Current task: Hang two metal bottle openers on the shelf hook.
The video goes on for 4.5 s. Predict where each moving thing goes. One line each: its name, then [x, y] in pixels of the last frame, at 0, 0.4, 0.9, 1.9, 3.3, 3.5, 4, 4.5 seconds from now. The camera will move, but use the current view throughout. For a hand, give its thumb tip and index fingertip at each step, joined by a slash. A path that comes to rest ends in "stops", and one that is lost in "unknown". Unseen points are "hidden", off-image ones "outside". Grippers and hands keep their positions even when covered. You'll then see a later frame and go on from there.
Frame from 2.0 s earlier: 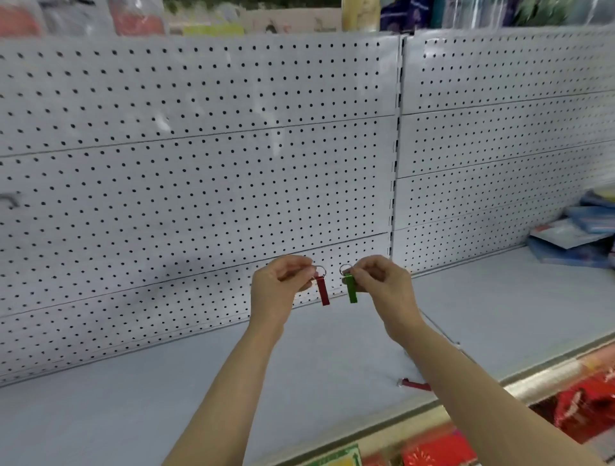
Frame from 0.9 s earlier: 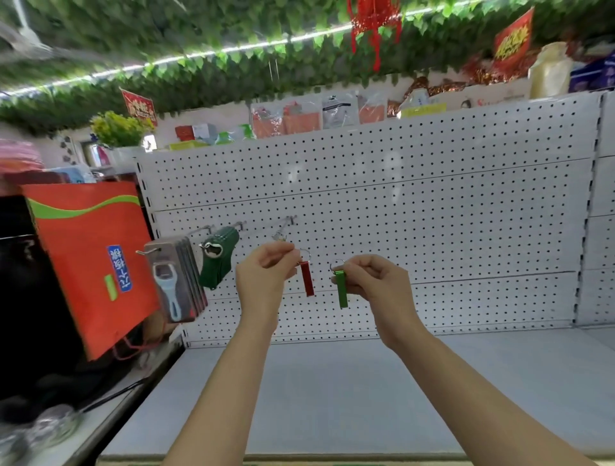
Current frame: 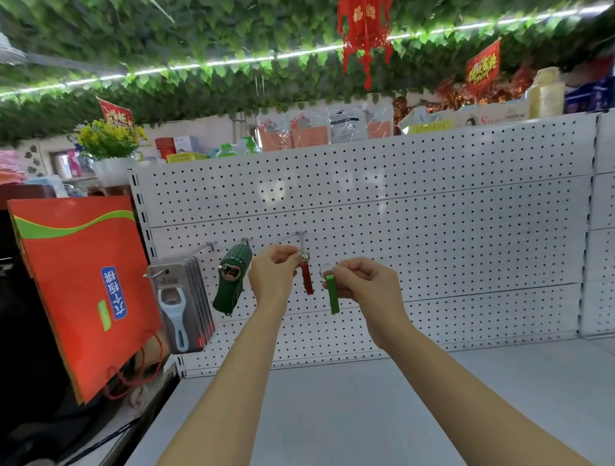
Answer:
green keychain bottle opener: [332, 293] [308, 279] [306, 275] stops
red keychain bottle opener: outside outside outside outside outside outside [598, 406] [571, 409]
left hand: [298, 254]/[298, 248] [281, 269]/[301, 249] [285, 270]/[302, 250] [405, 282]/[408, 267] outside outside [593, 393]/[593, 396] [567, 391]/[567, 395]
right hand: [332, 271]/[333, 272] [310, 256]/[311, 259] [309, 257]/[309, 261] [442, 295]/[445, 283] outside outside outside outside

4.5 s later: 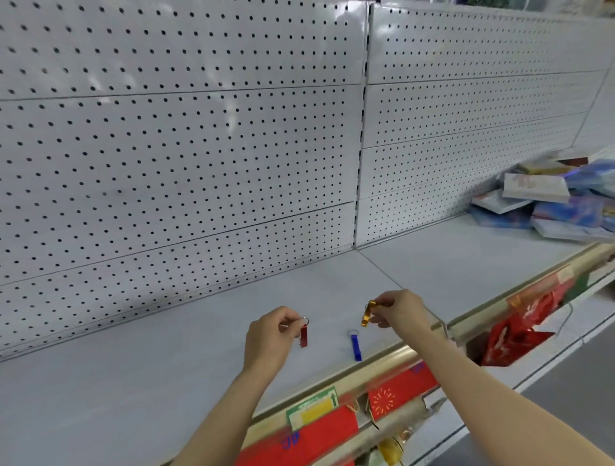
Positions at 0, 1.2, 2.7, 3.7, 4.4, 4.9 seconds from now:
red keychain bottle opener: [304, 335] outside outside outside hidden hidden
gold keychain bottle opener: [368, 313] [8, 464] outside outside stops
left hand: [303, 319]/[302, 323] outside outside outside [155, 308]/[166, 281] [334, 349]/[334, 339]
right hand: [378, 310]/[374, 310] [85, 343]/[72, 347] outside outside [259, 263]/[261, 250] [426, 328]/[419, 318]

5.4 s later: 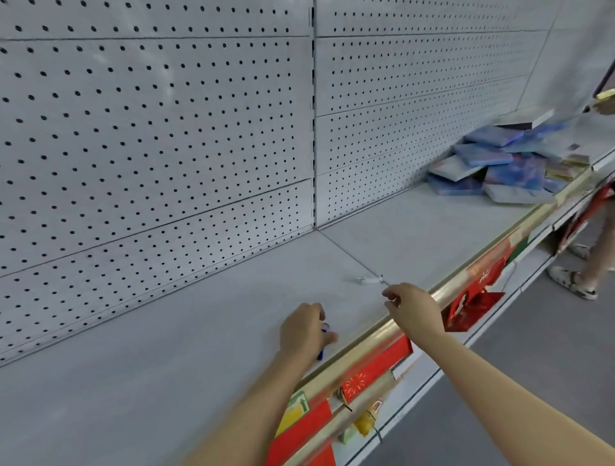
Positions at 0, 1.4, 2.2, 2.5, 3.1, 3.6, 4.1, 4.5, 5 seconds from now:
blue keychain bottle opener: [322, 346] [263, 328] outside hidden hidden hidden hidden hidden hidden
silver keychain bottle opener: [371, 281] [335, 289] outside outside hidden hidden hidden hidden hidden
left hand: [336, 332]/[322, 318] [245, 314]/[248, 309] outside outside unknown
right hand: [389, 301]/[384, 293] [338, 278]/[338, 278] outside outside unknown

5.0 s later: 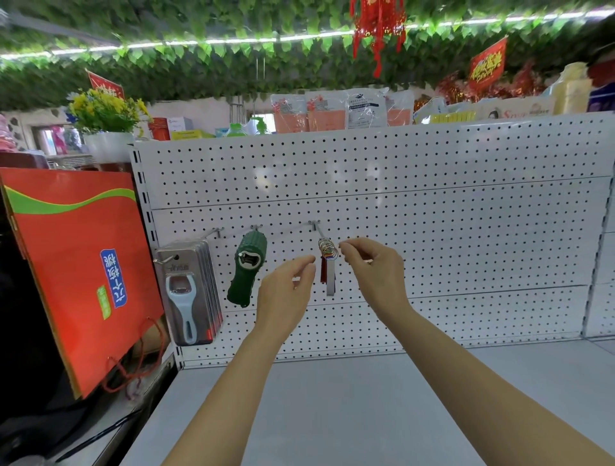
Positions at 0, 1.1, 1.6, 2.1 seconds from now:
left hand: [310, 262]/[315, 253] [338, 319]/[346, 268] [334, 317]/[338, 263] [335, 288]/[334, 282]
right hand: [345, 243]/[338, 247] [346, 274]/[336, 295] [340, 274]/[321, 287] [347, 295]/[326, 283]

